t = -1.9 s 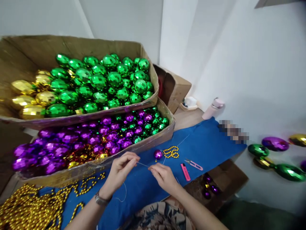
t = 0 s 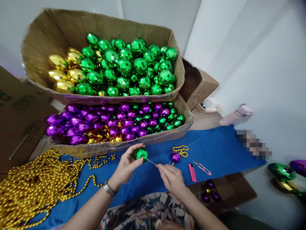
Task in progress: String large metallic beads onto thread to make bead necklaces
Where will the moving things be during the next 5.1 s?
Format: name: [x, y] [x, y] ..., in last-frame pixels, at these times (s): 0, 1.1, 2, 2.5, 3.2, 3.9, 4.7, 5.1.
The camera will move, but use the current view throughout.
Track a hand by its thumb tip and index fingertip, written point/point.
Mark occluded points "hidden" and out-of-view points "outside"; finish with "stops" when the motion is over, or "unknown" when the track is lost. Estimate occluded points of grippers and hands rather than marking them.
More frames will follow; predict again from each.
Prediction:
small green faceted bead: [142, 155] [138, 161] [143, 170] [142, 171] [148, 167] [159, 169] stops
gold faceted bead: hidden hidden hidden hidden hidden [120, 138] [118, 155] [119, 155]
long threaded needle: [153, 163] [150, 166] [137, 166] [137, 166] [142, 164] [137, 158] [137, 165] [138, 166]
left hand: [143, 159]/[142, 146] [142, 168]/[139, 152] [121, 157]/[123, 157] [124, 160]/[126, 159] [136, 164]/[137, 166] [123, 141]/[120, 136] [112, 153]/[119, 150] [113, 154]/[118, 151]
right hand: [162, 170]/[155, 167] [159, 173]/[153, 171] [154, 176]/[150, 176] [153, 177]/[150, 176] [151, 170]/[147, 164] [151, 173]/[144, 168] [153, 178]/[147, 174] [152, 178]/[147, 174]

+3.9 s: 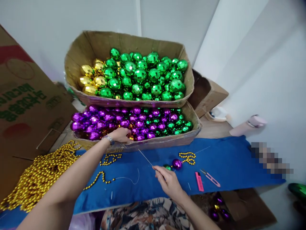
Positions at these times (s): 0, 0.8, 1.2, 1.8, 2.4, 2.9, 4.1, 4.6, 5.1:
gold faceted bead: [131, 137] [129, 152] [130, 153] [140, 163] [149, 170] [146, 172] [147, 171] [153, 167] [159, 163]
long threaded needle: [146, 158] [146, 164] [146, 166] [151, 171] [144, 165] [140, 167] [145, 169] [151, 167] [161, 149]
left hand: [133, 141]/[130, 136] [124, 150]/[130, 148] [125, 151]/[129, 149] [140, 167]/[139, 155] [119, 160]/[120, 158] [125, 157]/[126, 155] [141, 170]/[141, 170] [147, 176]/[147, 163] [160, 167]/[162, 157]
right hand: [159, 173]/[152, 167] [161, 178]/[155, 174] [160, 178]/[154, 174] [157, 178]/[153, 176] [158, 178]/[154, 177] [156, 179]/[152, 179] [155, 177]/[152, 173] [153, 172]/[150, 171] [167, 168]/[161, 167]

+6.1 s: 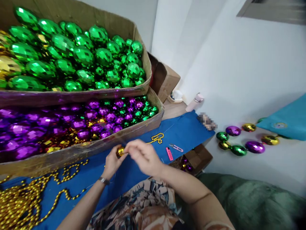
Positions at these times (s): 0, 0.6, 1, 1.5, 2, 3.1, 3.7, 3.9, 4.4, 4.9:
long threaded needle: [185, 126] [259, 109] [162, 133] [160, 133] [169, 115] [149, 138] [135, 142] [132, 151] [118, 169] [96, 191]
short gold bead strand: [157, 138] [157, 138] [157, 138] [157, 137] [160, 138] [168, 134] stops
right hand: [130, 152]/[122, 154] [234, 122]/[221, 126] [168, 134]/[166, 134] [165, 134]/[166, 132] [178, 118]/[177, 117] [155, 140]/[153, 140] [142, 154]/[138, 153] [141, 162]/[138, 161] [126, 181]/[124, 178] [108, 196]/[106, 196]

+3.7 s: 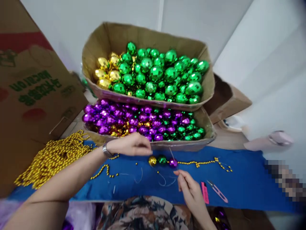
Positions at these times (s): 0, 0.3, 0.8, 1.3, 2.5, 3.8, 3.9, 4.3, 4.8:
large purple faceted bead: hidden hidden hidden [56, 227] [114, 180] [131, 186] stops
long threaded needle: [174, 160] [167, 166] [149, 177] [128, 186] [137, 186] [144, 192] stops
left hand: [150, 153]/[150, 155] [101, 208]/[96, 207] outside outside/[67, 219] [106, 173]/[117, 175] [131, 199]/[133, 173] stops
right hand: [180, 178]/[174, 174] [174, 185]/[170, 181] [154, 195]/[153, 190] [137, 199]/[134, 197] [154, 195]/[148, 192] [150, 196]/[145, 194] stops

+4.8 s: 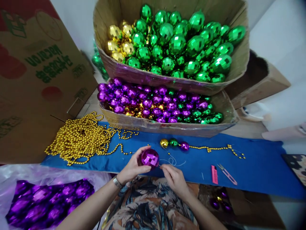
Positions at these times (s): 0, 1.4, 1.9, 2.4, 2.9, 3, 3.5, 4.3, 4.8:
large purple faceted bead: [150, 159] [161, 158] [162, 159] [172, 166] [181, 160] [178, 161] [168, 152] stops
long threaded needle: [159, 166] [150, 151] [150, 152] [162, 154] [161, 156] [161, 156] hidden outside [206, 139]
left hand: [151, 169]/[150, 147] [144, 144]/[144, 143] [148, 147]/[146, 146] [154, 155]/[152, 157] [166, 173]/[168, 157] [169, 174]/[172, 163] [163, 158]/[169, 152] [144, 140]/[146, 140] [184, 58]/[184, 37]
right hand: [164, 169]/[160, 169] [170, 167]/[165, 167] [170, 168]/[165, 167] [174, 164]/[169, 161] [168, 164]/[162, 163] [168, 166]/[162, 163] [305, 207]/[292, 201] [267, 175]/[259, 169] [221, 156]/[209, 152]

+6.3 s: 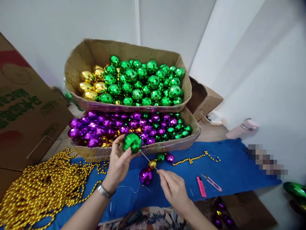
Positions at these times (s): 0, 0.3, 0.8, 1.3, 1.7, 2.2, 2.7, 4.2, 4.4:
large green faceted bead: [132, 144] [143, 160] [143, 168] [145, 175] [143, 178] [143, 180] [144, 180] [158, 188] [156, 188]
long threaded needle: [148, 160] [154, 170] [153, 175] [139, 169] [136, 171] [136, 173] [137, 174] [158, 182] [154, 178]
left hand: [131, 148]/[125, 137] [144, 167]/[136, 150] [143, 179]/[137, 156] [119, 170]/[120, 171] [117, 167]/[119, 165] [128, 175]/[130, 172] [127, 164]/[130, 163] [151, 181]/[152, 181] [152, 178]/[155, 179]
right hand: [162, 177]/[156, 172] [161, 176]/[155, 174] [159, 180]/[154, 179] [158, 184]/[153, 184] [156, 186]/[152, 188] [156, 188]/[152, 189] [157, 189]/[153, 191] [169, 190]/[165, 184] [160, 185]/[155, 181]

